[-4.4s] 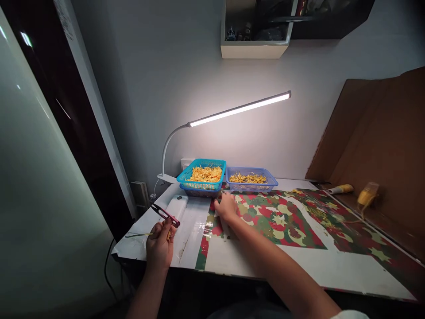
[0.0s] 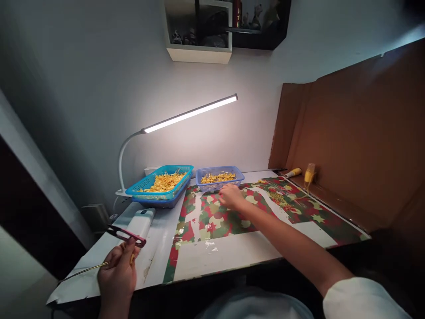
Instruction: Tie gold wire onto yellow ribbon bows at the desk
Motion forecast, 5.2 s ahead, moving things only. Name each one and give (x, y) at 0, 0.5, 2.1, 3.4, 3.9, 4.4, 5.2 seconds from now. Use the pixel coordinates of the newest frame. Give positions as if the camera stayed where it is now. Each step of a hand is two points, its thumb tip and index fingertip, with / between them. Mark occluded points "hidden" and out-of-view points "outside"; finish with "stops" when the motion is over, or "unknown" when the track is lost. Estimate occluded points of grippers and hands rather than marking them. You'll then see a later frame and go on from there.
red and black thread snips: hidden (125, 238) (124, 239) hidden hidden (169, 203) (234, 179)
teal basket of yellow bows: (161, 183) (161, 184) (170, 181) stops
yellow ribbon bow: hidden (131, 261) (131, 263) hidden hidden (160, 226) (202, 213)
thin gold wire: hidden (81, 273) (80, 277) hidden hidden hidden (213, 171)
right hand: (218, 199)/(218, 196) (168, 201)/(174, 191) (194, 216)/(196, 204) (250, 198)/(254, 189) (250, 195)/(254, 189) (275, 180)/(277, 183) (239, 178)/(233, 181)

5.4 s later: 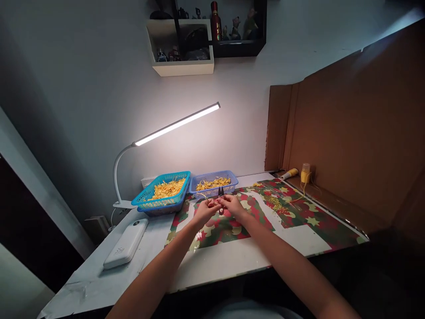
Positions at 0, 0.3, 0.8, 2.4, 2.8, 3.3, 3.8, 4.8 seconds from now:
red and black thread snips: (221, 200) (240, 197) (245, 202) (250, 208) stops
yellow ribbon bow: (198, 220) (209, 216) hidden (218, 214) (218, 218) (219, 214) (221, 212) (217, 217)
thin gold wire: (203, 196) (210, 201) (208, 201) (220, 209) (218, 210) hidden hidden hidden
left hand: (224, 204)/(210, 207) (215, 203)/(209, 210) (210, 204)/(210, 212) (222, 213)/(219, 201) (215, 207)/(214, 205) (222, 219)/(221, 221) (221, 218)/(219, 214) (219, 210)/(218, 213)
right hand: (219, 195)/(219, 201) (240, 195)/(240, 201) (245, 206)/(245, 205) (220, 214)/(231, 208) (221, 216)/(233, 208) (222, 214)/(234, 208) (224, 211)/(235, 207) (219, 213)/(231, 209)

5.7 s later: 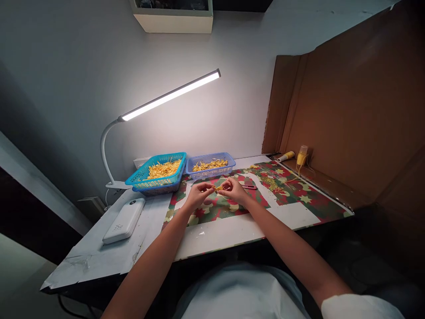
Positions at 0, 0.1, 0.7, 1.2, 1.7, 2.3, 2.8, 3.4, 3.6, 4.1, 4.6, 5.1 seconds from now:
yellow ribbon bow: (218, 190) (219, 189) (219, 189) hidden hidden (220, 210) stops
thin gold wire: hidden hidden hidden (218, 187) (213, 186) (208, 178) (212, 179) (214, 185) (214, 184) (215, 186) (216, 187) (218, 190)
left hand: (216, 189)/(215, 189) (216, 189)/(215, 189) (215, 189)/(214, 190) (208, 194)/(210, 195) (224, 216)/(223, 214) (213, 196)/(211, 180) (206, 186)/(204, 191) (212, 184)/(214, 185) (211, 184)/(213, 184) (213, 186)/(215, 183) (215, 187)/(217, 184) (217, 190)/(218, 188)
right hand: (218, 191)/(227, 187) (219, 190)/(229, 187) (220, 188)/(231, 187) (223, 182)/(232, 184) (210, 171)/(214, 170) (206, 172)/(208, 174) (220, 184)/(223, 188) (218, 184)/(216, 187) (217, 186)/(217, 184) (216, 187)/(218, 182) (216, 186)/(217, 186) (217, 187)/(220, 184)

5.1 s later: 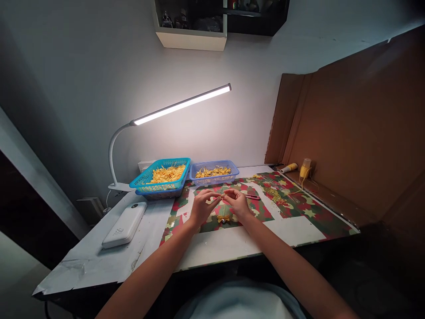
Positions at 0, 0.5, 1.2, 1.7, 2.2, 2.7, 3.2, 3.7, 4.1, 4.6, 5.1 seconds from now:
yellow ribbon bow: (224, 220) (224, 220) (224, 220) (224, 220) (223, 215) (221, 205) stops
left hand: (221, 198)/(222, 197) (222, 199)/(220, 199) (219, 196)/(220, 198) (221, 211)/(218, 213) unknown
right hand: (221, 195)/(225, 192) (222, 194)/(225, 192) (224, 197)/(222, 197) (226, 199)/(228, 204) (224, 204)/(227, 209) (225, 204)/(227, 209) (224, 203)/(226, 208) (223, 203)/(229, 208) (221, 202)/(220, 205) (218, 204)/(221, 207) (225, 193)/(228, 197)

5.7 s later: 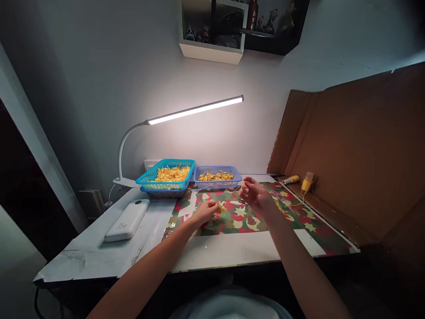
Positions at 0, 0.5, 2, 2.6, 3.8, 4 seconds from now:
yellow ribbon bow: (221, 208) (219, 207) (223, 210) (218, 194) (222, 203) (220, 200)
thin gold wire: (234, 195) (231, 202) (251, 206) (251, 205) (236, 192) (240, 195)
left hand: (220, 209)/(216, 212) (219, 205)/(212, 208) (224, 211)/(222, 215) (215, 194)/(211, 195) (224, 204)/(217, 206) (221, 199)/(214, 203)
right hand: (244, 183)/(244, 182) (236, 203)/(238, 200) (297, 191)/(294, 199) (279, 213)/(277, 217) (245, 182)/(244, 185) (256, 182)/(255, 186)

